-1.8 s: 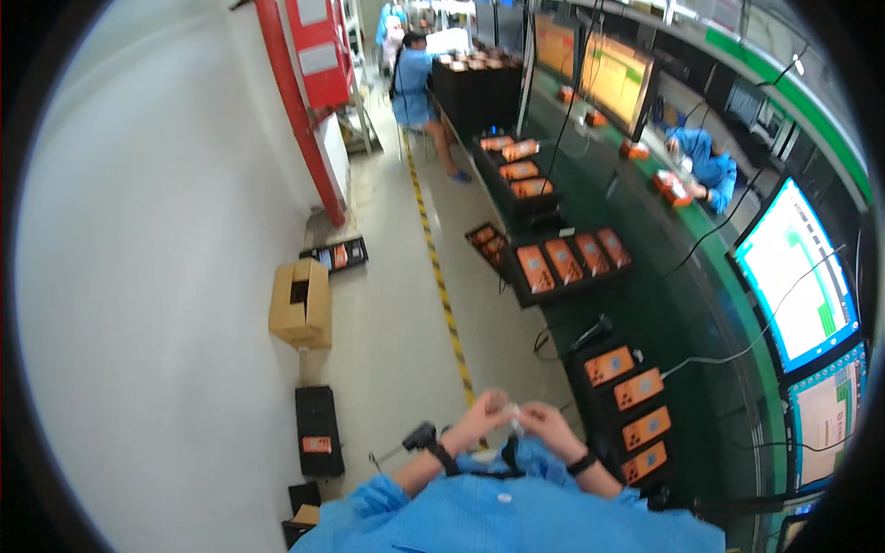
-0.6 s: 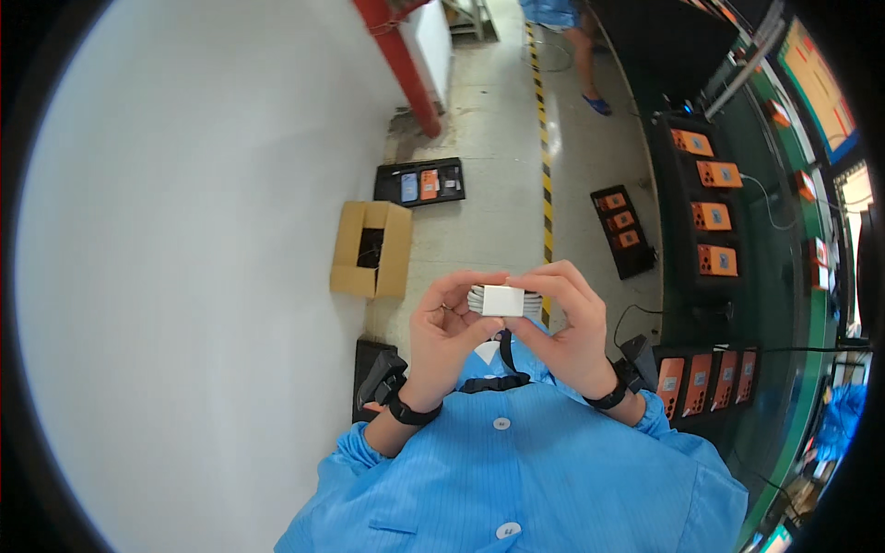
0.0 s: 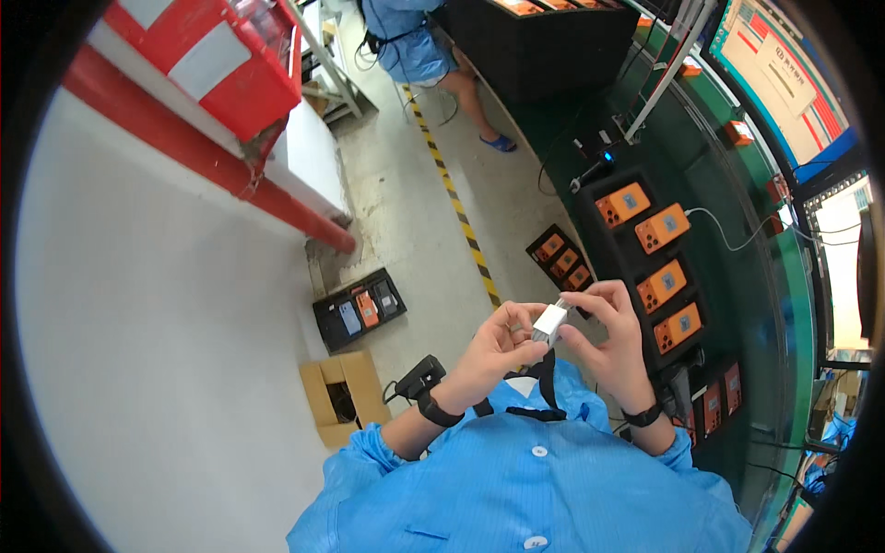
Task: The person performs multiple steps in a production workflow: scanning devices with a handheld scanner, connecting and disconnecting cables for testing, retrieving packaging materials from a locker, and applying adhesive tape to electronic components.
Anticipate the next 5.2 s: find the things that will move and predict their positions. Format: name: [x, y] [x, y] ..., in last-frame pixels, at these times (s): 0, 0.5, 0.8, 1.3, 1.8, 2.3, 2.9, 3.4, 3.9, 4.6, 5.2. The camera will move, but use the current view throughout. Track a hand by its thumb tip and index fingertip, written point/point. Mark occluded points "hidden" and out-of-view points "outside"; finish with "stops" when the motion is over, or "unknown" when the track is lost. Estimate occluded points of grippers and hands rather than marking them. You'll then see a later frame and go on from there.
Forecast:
white charging cable: [549, 324] [544, 182] [506, 160] [426, 117] [362, 112] [333, 117] [340, 117] [343, 115] [358, 114] [353, 113] [363, 116]
white paper cable wrap: [549, 322] [543, 190] [509, 168] [430, 125] [364, 118] [335, 122] [342, 121] [347, 120] [360, 119] [355, 117] [365, 121]
left hand: [541, 353]/[530, 334] [537, 216]/[525, 184] [511, 171]/[483, 157] [423, 127]/[419, 116] [361, 119]/[363, 111] [331, 124]/[337, 121] [334, 120]/[345, 119] [338, 119]/[349, 119] [349, 117]/[359, 117] [348, 117]/[358, 118] [358, 119]/[366, 120]
right hand: [565, 333]/[566, 303] [561, 202]/[558, 178] [528, 174]/[521, 153] [441, 124]/[439, 113] [376, 119]/[368, 105] [343, 119]/[337, 112] [350, 122]/[345, 112] [355, 119]/[350, 110] [369, 117]/[364, 108] [362, 116]/[360, 108] [376, 121]/[375, 116]

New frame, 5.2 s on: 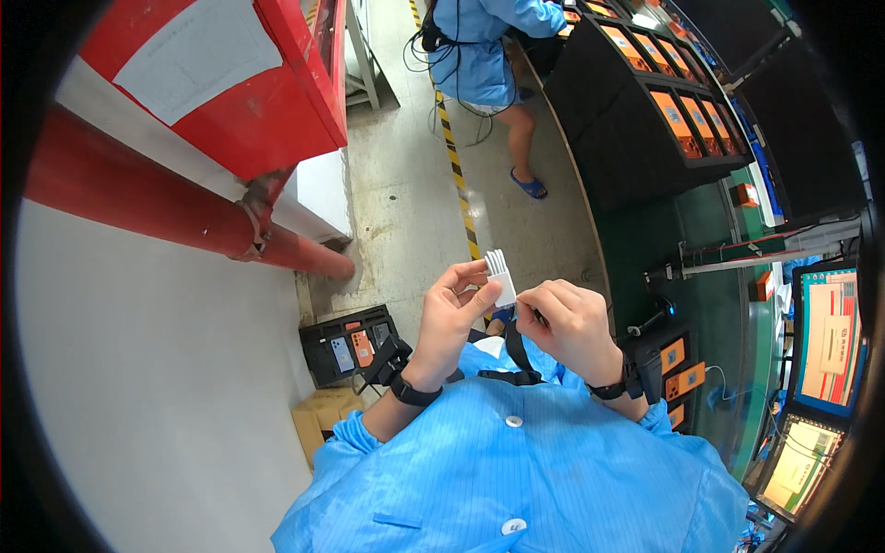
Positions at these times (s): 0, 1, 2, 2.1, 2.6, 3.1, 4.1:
white charging cable: [499, 276] [492, 284] [484, 275] [485, 275] [500, 261] [488, 258] [487, 268]
white paper cable wrap: [503, 289] [501, 291] [494, 287] [495, 287] [505, 268] [499, 265] [495, 278]
left hand: [495, 285]/[489, 263] [500, 282]/[501, 261] [494, 275]/[492, 252] [498, 279]/[493, 252] [488, 278]/[482, 247] stops
right hand: [525, 306]/[529, 303] [524, 298]/[524, 287] [516, 294]/[516, 285] [518, 298]/[523, 291] [528, 286]/[536, 281] [513, 287]/[519, 273] [512, 294]/[517, 282]

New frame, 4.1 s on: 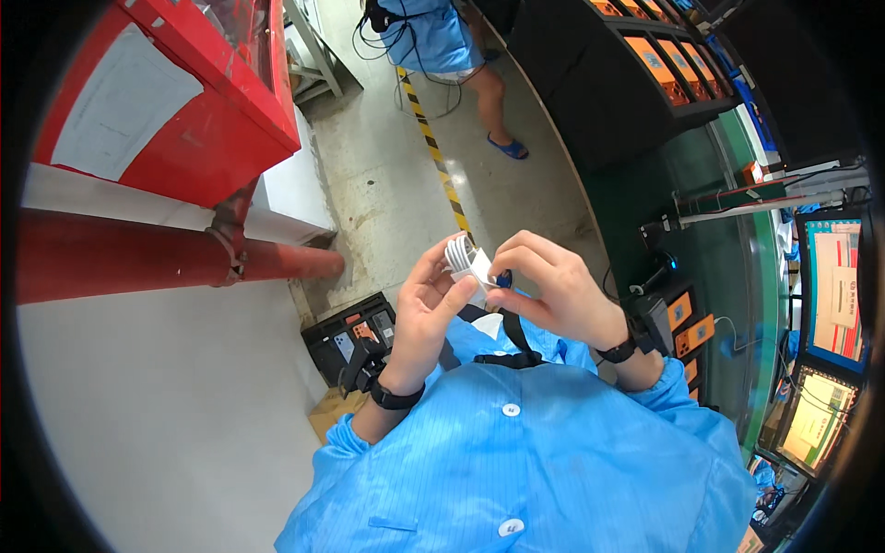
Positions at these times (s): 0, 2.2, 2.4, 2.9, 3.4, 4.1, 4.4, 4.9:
white charging cable: [467, 263] [473, 300] [475, 291] [484, 280] [467, 274] [487, 166] [471, 134] hidden
white paper cable wrap: [478, 272] [489, 315] [488, 311] [483, 299] [497, 286] [516, 123] [553, 96] [523, 83]
left hand: [470, 281]/[457, 235] [460, 314]/[475, 267] [458, 302]/[474, 260] [453, 259]/[494, 257] [434, 247]/[465, 245] [488, 157]/[475, 131] [462, 113]/[469, 116] [394, 201]/[382, 210]
right hand: [500, 288]/[502, 275] [499, 316]/[511, 302] [498, 317]/[515, 304] [510, 310]/[518, 302] [493, 313]/[507, 289] [553, 113]/[548, 102] [561, 92]/[550, 84] [527, 85]/[520, 81]

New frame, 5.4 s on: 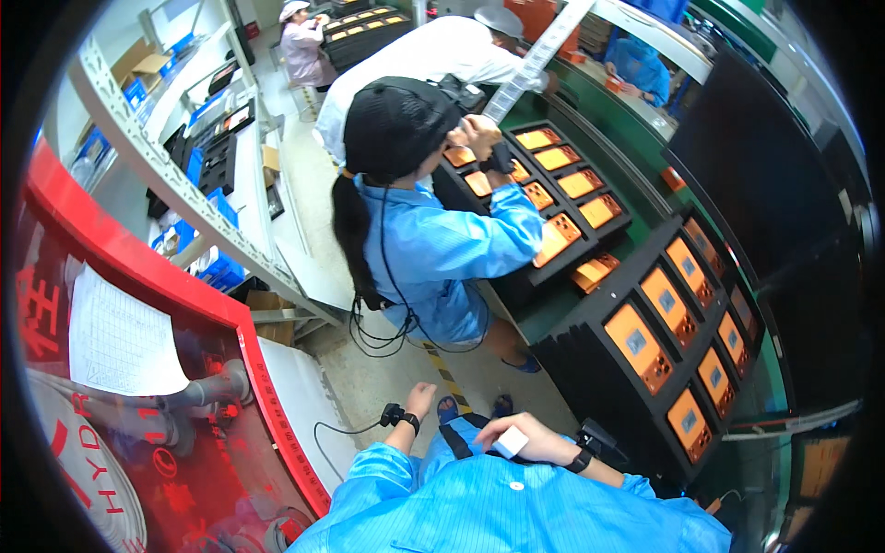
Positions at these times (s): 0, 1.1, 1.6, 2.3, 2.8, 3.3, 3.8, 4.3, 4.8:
white paper cable wrap: [510, 442] [483, 346] [434, 334] [458, 353] [536, 425] [576, 492] outside outside hidden
left hand: [433, 387]/[430, 387] [413, 395]/[399, 395] [402, 382]/[397, 379] [400, 380]/[394, 384] [473, 387]/[471, 380] [517, 428]/[519, 420] outside outside outside
right hand: [494, 445]/[478, 443] [482, 350]/[477, 337] [433, 336]/[437, 337] [454, 357]/[471, 361] [539, 407]/[534, 411] [580, 491]/[573, 484] outside outside outside

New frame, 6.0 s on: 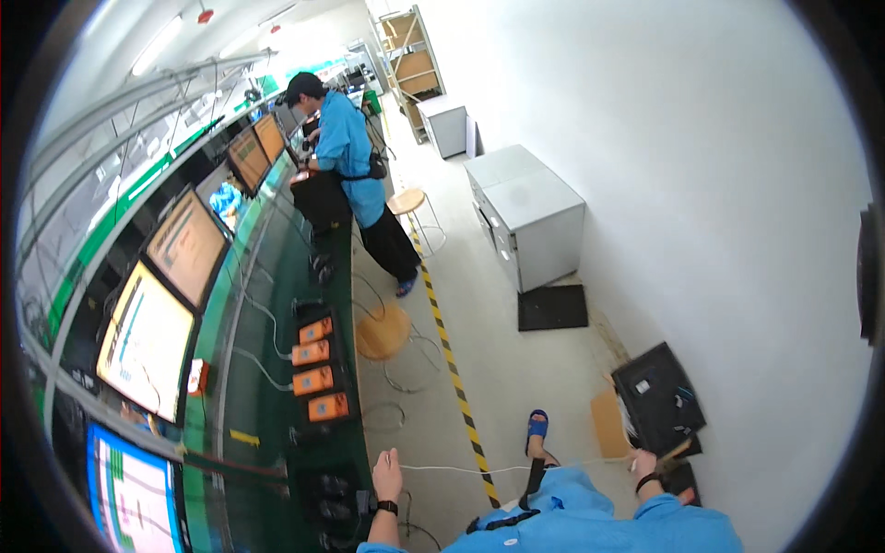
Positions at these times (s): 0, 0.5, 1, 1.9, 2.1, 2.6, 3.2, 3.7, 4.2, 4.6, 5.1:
white charging cable: [509, 469] [459, 344] [449, 258] [439, 179] [436, 181] [430, 184] [419, 159] hidden hidden hidden hidden
white paper cable wrap: hidden [535, 266] [493, 259] hidden hidden hidden hidden hidden hidden [401, 123] [394, 120]
left hand: [394, 453]/[395, 464] [371, 417]/[368, 429] [417, 309]/[415, 316] [434, 180]/[435, 190] [436, 192]/[434, 201] [413, 210]/[419, 217] [379, 170]/[381, 176] [390, 130]/[391, 138] [381, 162]/[379, 170] [372, 140]/[372, 148] [367, 132]/[368, 139]
right hand: [631, 454]/[632, 457] [527, 252]/[528, 259] [483, 251]/[483, 257] [441, 171]/[447, 174] [442, 173]/[447, 175] [434, 163]/[438, 165] [453, 147]/[458, 150] [440, 144]/[445, 147] [413, 141]/[415, 142] [395, 123]/[403, 125] [393, 119]/[394, 120]

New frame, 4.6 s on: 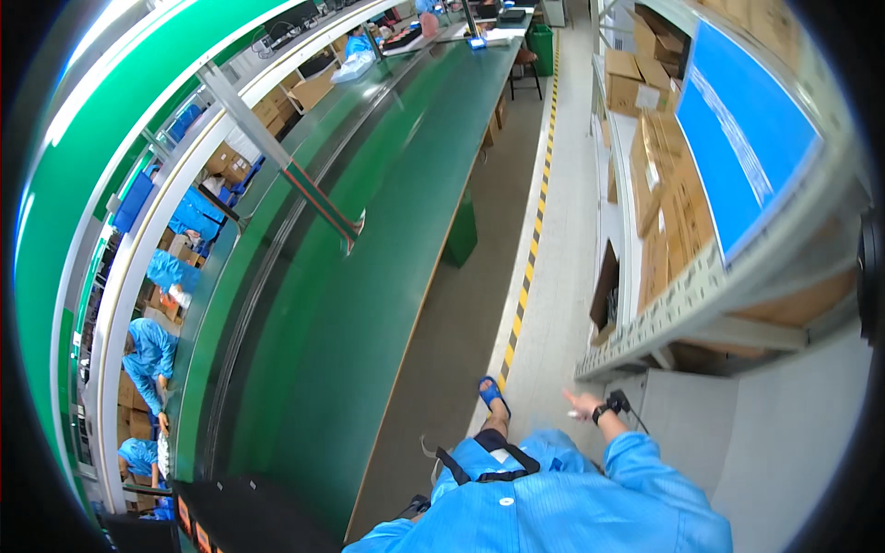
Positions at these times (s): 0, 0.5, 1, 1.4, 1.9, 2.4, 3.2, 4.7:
white charging cable: hidden hidden hidden hidden hidden [496, 500] outside hidden
white paper cable wrap: [574, 413] [577, 319] hidden hidden hidden hidden hidden hidden
left hand: [437, 475]/[433, 475] [450, 379]/[450, 389] [505, 424]/[516, 444] [572, 397]/[592, 410] [544, 438]/[564, 441] [487, 489]/[498, 480] outside unknown
right hand: [562, 392]/[574, 417] [576, 311]/[574, 318] [491, 210]/[487, 214] [497, 223]/[497, 229] [484, 267]/[487, 268] [434, 458]/[432, 456] outside outside

